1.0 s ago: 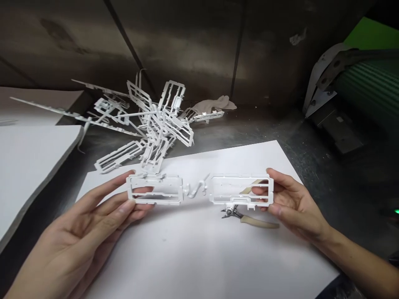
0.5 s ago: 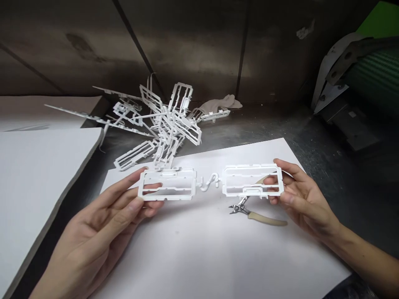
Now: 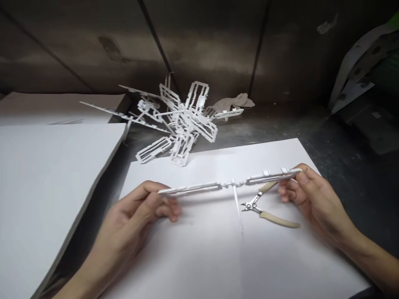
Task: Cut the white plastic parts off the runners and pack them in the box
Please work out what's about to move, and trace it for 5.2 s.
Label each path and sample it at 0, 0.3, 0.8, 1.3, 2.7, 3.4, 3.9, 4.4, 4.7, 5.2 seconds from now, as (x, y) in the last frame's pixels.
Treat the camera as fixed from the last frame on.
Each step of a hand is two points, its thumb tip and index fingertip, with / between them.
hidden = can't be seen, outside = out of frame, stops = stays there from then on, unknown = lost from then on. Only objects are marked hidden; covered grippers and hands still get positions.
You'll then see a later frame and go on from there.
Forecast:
white plastic frame: (190, 189) (191, 194) (166, 216) (196, 199) (195, 195) (189, 201) (186, 213) (181, 204) (180, 213) (180, 224)
white plastic frame: (273, 176) (268, 178) (274, 191) (266, 202) (269, 186) (263, 193) (266, 194) (259, 160) (257, 159) (267, 174)
white S-shaped plastic runner: (234, 184) (233, 185) (232, 198) (237, 200) (236, 189) (225, 198) (225, 202) (224, 180) (225, 181) (230, 192)
beige-handled cutters: (257, 208) (257, 208) (257, 208) (257, 208) (257, 208) (257, 208) (257, 208) (263, 215) (246, 230) (236, 223)
left hand: (166, 190)/(169, 195) (162, 192)/(164, 210) (121, 225)/(136, 220) unknown
right hand: (296, 174)/(290, 180) (287, 175)/(289, 185) (284, 187)/(287, 186) (282, 206)/(286, 195) (283, 181)/(279, 171) (277, 192)/(282, 183) (294, 188)/(283, 172) (274, 220)/(265, 198) (243, 241)/(242, 238) (234, 235)/(237, 248)

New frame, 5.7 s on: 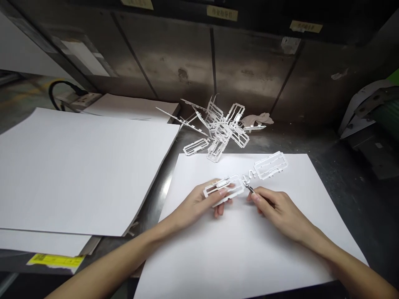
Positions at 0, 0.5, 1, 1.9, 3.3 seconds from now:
white plastic frame: (224, 190) (229, 200) (231, 203) hidden (214, 179)
white plastic frame: (271, 166) (271, 173) (276, 168) (236, 186) (228, 199)
white S-shaped plastic runner: (249, 176) (250, 185) (256, 177) (259, 196) (250, 185)
beige-handled cutters: (253, 192) (252, 202) (255, 204) (288, 173) (254, 200)
left hand: (227, 190)/(233, 189) (231, 209)/(235, 186) (234, 214)/(239, 189) (236, 213)/(230, 171) (221, 184)/(226, 199)
right hand: (250, 194)/(257, 211) (252, 208)/(252, 219) (254, 206)/(265, 224) (265, 194)/(273, 187) (251, 203)/(251, 219)

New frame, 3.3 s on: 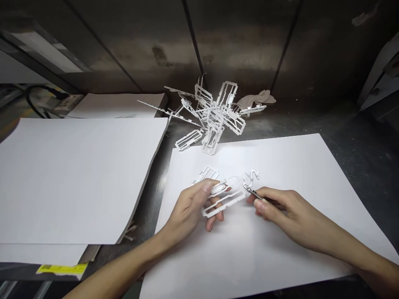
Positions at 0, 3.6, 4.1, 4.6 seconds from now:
white S-shaped plastic runner: (251, 178) hidden (280, 148) (280, 148)
beige-handled cutters: (257, 195) (267, 207) stops
white runner with two plastic frames: hidden (260, 156) (262, 176) (257, 174)
left hand: (214, 181)/(224, 195) (201, 177)/(201, 155) (198, 186)/(200, 183) (187, 177)/(181, 165)
right hand: (253, 200)/(255, 216) (310, 166)/(326, 156) (313, 179)/(324, 176) (310, 175)/(327, 159)

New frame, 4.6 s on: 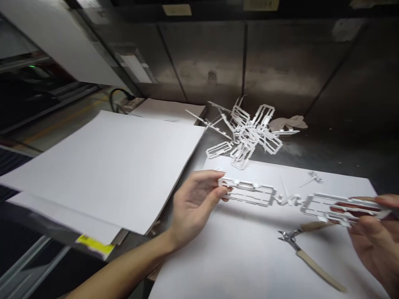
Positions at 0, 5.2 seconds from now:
white runner with two plastic frames: (289, 200) (252, 206)
left hand: (222, 188)/(221, 177) (199, 172)/(217, 185)

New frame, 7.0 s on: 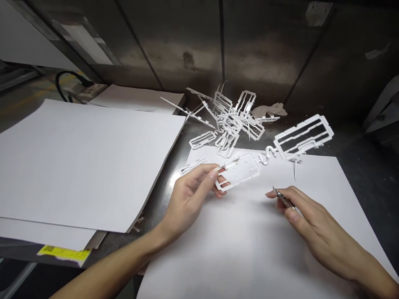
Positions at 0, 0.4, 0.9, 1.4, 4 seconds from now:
beige-handled cutters: (285, 200) (279, 193) (273, 196) (264, 204) hidden
white runner with two plastic frames: (267, 155) (281, 174) (273, 180) (264, 189) hidden
left hand: (218, 171)/(224, 174) (227, 185)/(233, 186) (240, 204)/(240, 173) (242, 212)/(251, 187) unknown
right hand: (282, 210)/(269, 199) (280, 199)/(275, 210) (274, 199)/(283, 219) (268, 211)/(267, 224) unknown

